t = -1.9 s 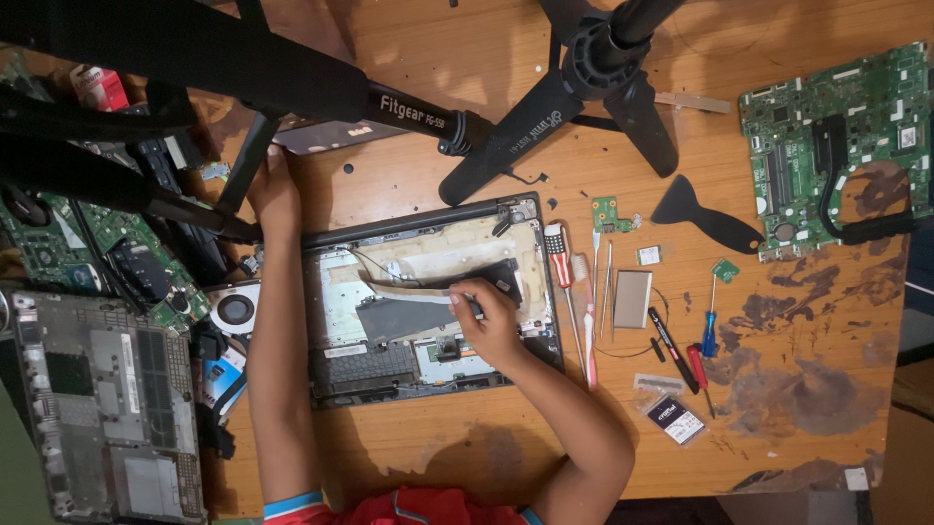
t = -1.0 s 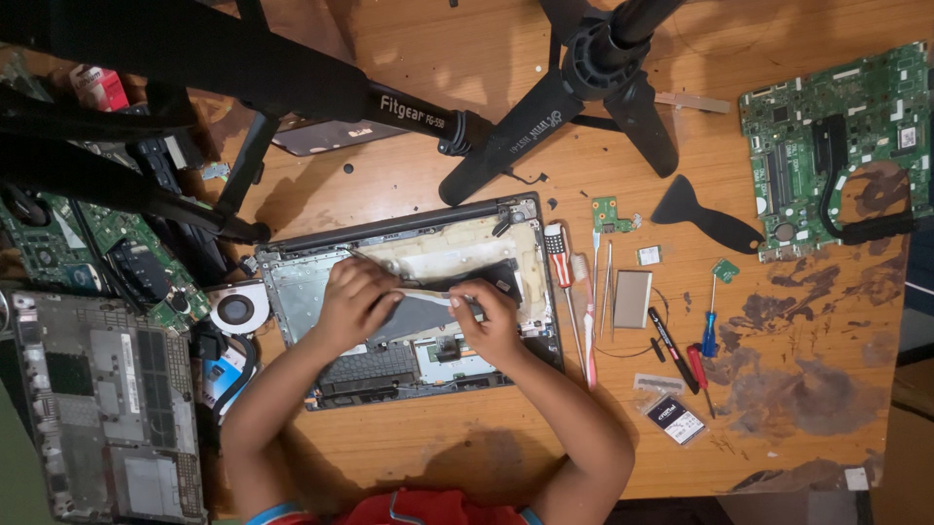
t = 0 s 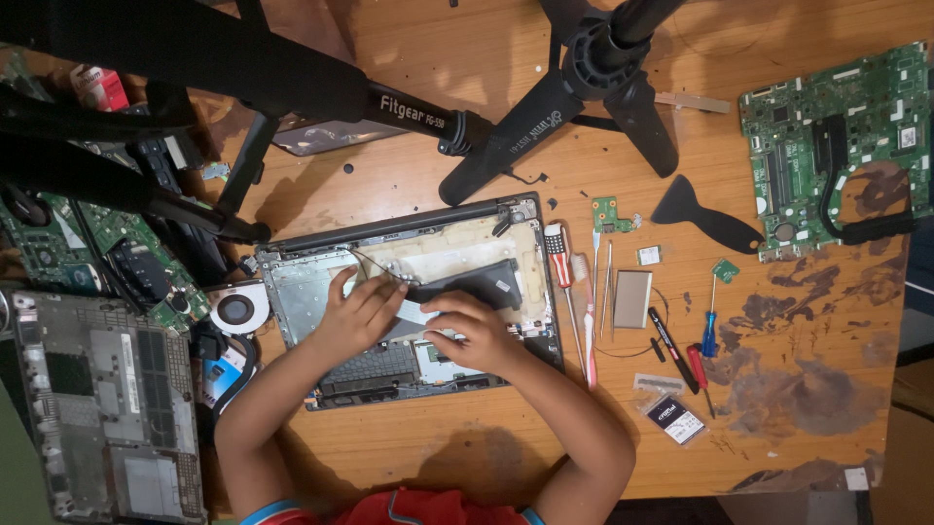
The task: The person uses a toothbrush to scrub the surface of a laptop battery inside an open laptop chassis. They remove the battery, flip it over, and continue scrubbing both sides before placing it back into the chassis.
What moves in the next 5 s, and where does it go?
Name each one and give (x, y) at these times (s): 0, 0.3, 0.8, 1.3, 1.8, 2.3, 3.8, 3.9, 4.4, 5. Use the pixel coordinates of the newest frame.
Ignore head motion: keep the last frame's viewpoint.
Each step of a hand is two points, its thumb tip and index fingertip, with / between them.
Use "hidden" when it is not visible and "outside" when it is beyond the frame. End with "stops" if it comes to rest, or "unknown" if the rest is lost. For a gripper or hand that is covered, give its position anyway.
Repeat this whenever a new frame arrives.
white flat ribbon cable with blue ends: (413, 312) (413, 312) (407, 318) (408, 323) (409, 316) (417, 297) (412, 290) (412, 288) (415, 290) (437, 287)
left hand: (393, 305)/(402, 286) (400, 311)/(400, 288) (401, 325)/(401, 311) (403, 322)/(403, 310) (406, 325)/(404, 297) (391, 305)/(391, 295) (362, 280)/(364, 273) (360, 280)/(359, 271) (360, 279)/(356, 274) (384, 302)/(388, 287)
right hand: (427, 334)/(435, 329) (426, 331)/(433, 324) (426, 329)/(413, 304) (426, 328)/(419, 307) (424, 330)/(420, 306) (436, 314)/(446, 308) (450, 297)/(450, 288) (450, 296)/(452, 287) (453, 294)/(453, 288) (492, 286)/(492, 285)

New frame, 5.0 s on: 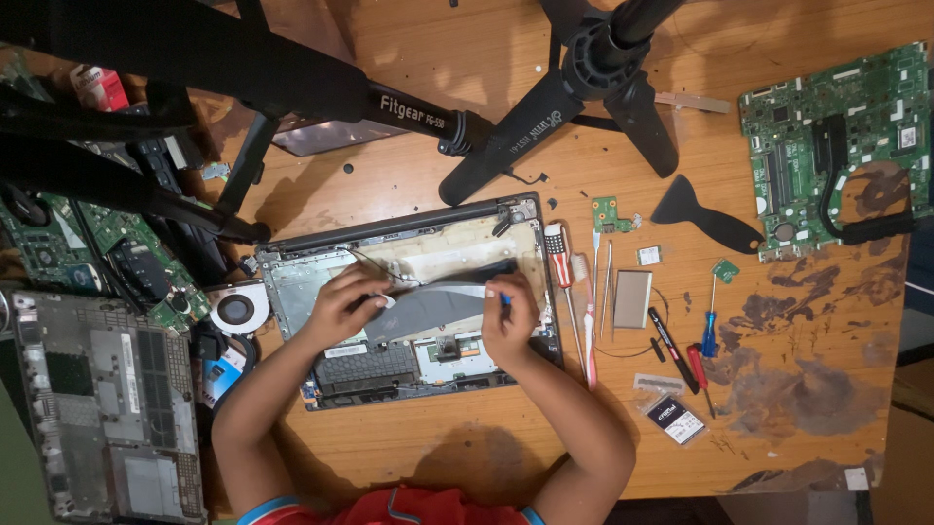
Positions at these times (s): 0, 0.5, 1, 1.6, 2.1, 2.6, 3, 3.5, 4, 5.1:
white flat ribbon cable with blue ends: (436, 287) (426, 289) (426, 287) (420, 293) (421, 287) (422, 278) (421, 275) (418, 277) (418, 286) (421, 286)
left hand: (384, 302)/(388, 287) (369, 294)/(373, 287) (383, 309)/(375, 298) (361, 284)/(362, 285) (356, 281)/(361, 278) (352, 274)/(359, 256) (349, 273)/(352, 251) (349, 271)/(352, 251) (371, 291)/(365, 265) (371, 282)/(371, 266)
right hand: (492, 286)/(491, 285) (484, 290)/(481, 288) (477, 293)/(474, 289) (469, 297)/(469, 295) (475, 291)/(476, 290) (480, 285)/(480, 283) (477, 284)/(478, 282) (472, 287)/(473, 281) (466, 294)/(467, 288) (473, 290)/(467, 286)

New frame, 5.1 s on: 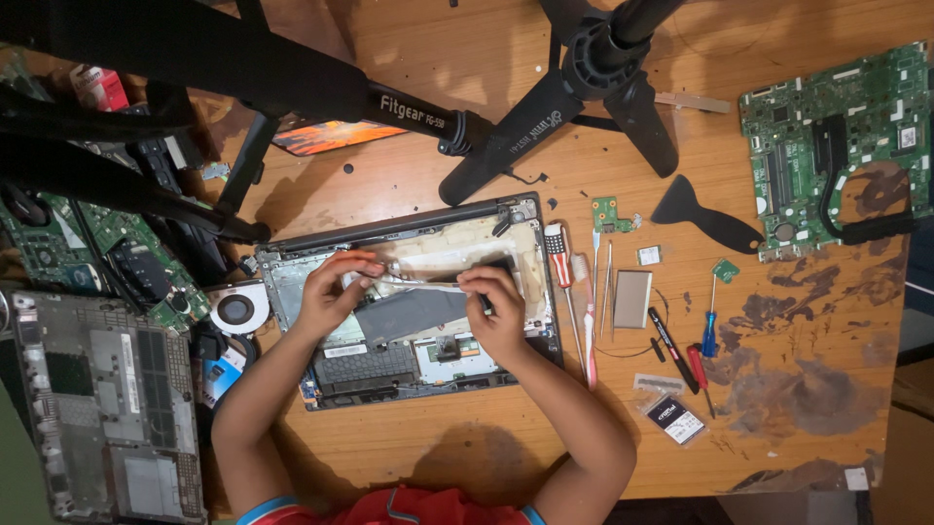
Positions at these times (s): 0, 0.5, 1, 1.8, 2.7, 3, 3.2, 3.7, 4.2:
white flat ribbon cable with blue ends: (420, 286) (425, 290) (365, 235) (414, 283) (416, 300) (413, 306) (413, 305) (416, 310) (410, 304)
black laptop battery: (436, 303) (436, 303) (436, 303) (442, 342) (445, 341) (445, 347) (436, 351) (465, 373) (525, 341)
left hand: (370, 282)/(370, 266) (379, 293)/(382, 286) (341, 262)/(338, 256) (392, 304)/(392, 297) (403, 310)/(403, 288) (392, 324)/(395, 304) (390, 322)/(394, 309) (394, 324)/(399, 319) (399, 320)/(409, 313)
right hand: (472, 290)/(466, 286) (472, 292)/(469, 286) (414, 342)/(420, 287) (422, 378)/(443, 331) (429, 376)/(452, 327) (427, 376)/(451, 333) (417, 382)/(429, 351) (437, 400)/(463, 392) (553, 371)/(513, 311)

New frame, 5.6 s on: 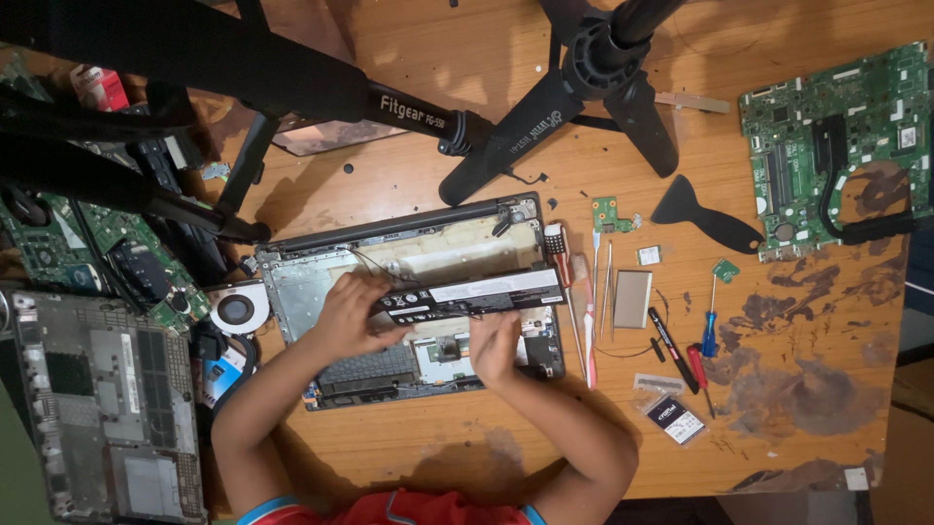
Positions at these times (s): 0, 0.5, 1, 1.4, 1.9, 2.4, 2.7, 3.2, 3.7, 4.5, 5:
white flat ribbon cable with blue ends: hidden hidden hidden hidden (382, 262) (321, 252) (280, 245) (282, 245) (281, 245) (297, 245) (296, 245)
black laptop battery: (470, 296) (447, 284) (444, 284) (440, 284) (430, 291) (397, 291) (381, 275) stops
left hand: (411, 330)/(390, 282) (374, 331)/(372, 278) (372, 308)/(373, 276) (370, 305)/(370, 272) (359, 288)/(355, 263) (319, 297)/(312, 269) (299, 289)/(295, 251) (304, 290)/(295, 254) (305, 288)/(294, 249) (310, 291)/(293, 247) (311, 294)/(289, 245)
right hand: (518, 318)/(494, 342) (485, 303)/(483, 328) (467, 302)/(460, 318) (446, 317)/(459, 324) (513, 264)/(516, 252) (511, 288)/(498, 267) (503, 285)/(475, 253) (496, 280)/(473, 256) (476, 285)/(470, 252) (467, 288)/(470, 250) (463, 291)/(466, 252)

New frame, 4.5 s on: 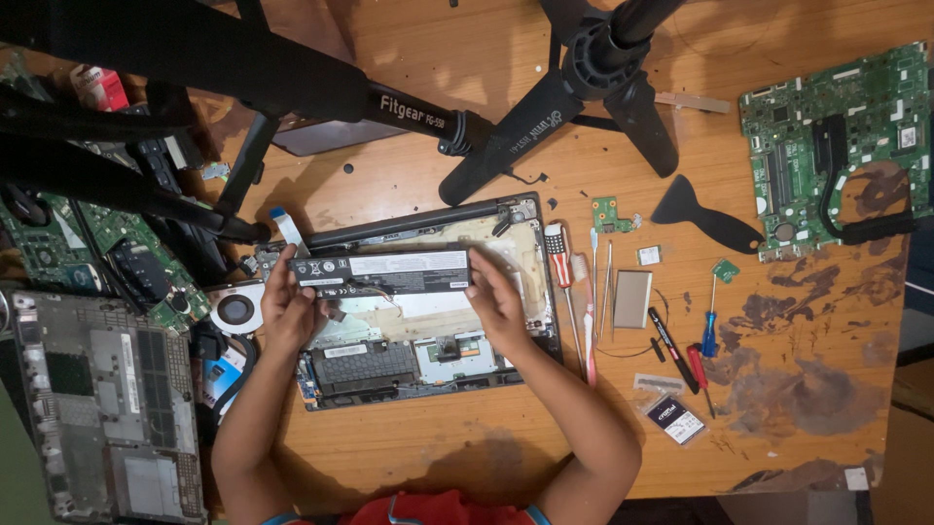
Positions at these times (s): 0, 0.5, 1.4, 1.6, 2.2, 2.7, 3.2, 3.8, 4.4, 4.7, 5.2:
black laptop battery: (381, 273) (378, 273) (378, 295) (380, 295) (381, 289) (387, 277) (388, 275) stops
left hand: (311, 291)/(293, 247) (312, 294)/(290, 245) (315, 314)/(298, 308) (325, 318)/(304, 315) (331, 310)/(310, 289) (313, 297)/(295, 248) (308, 291)/(300, 254) (308, 289)/(298, 253) (315, 291)/(298, 247) stops
right hand: (468, 288)/(471, 250) (464, 291)/(467, 252) (465, 302)/(453, 290) (472, 305)/(459, 290) (468, 301)/(469, 284) (471, 289)/(474, 262) (475, 285)/(476, 256) stops

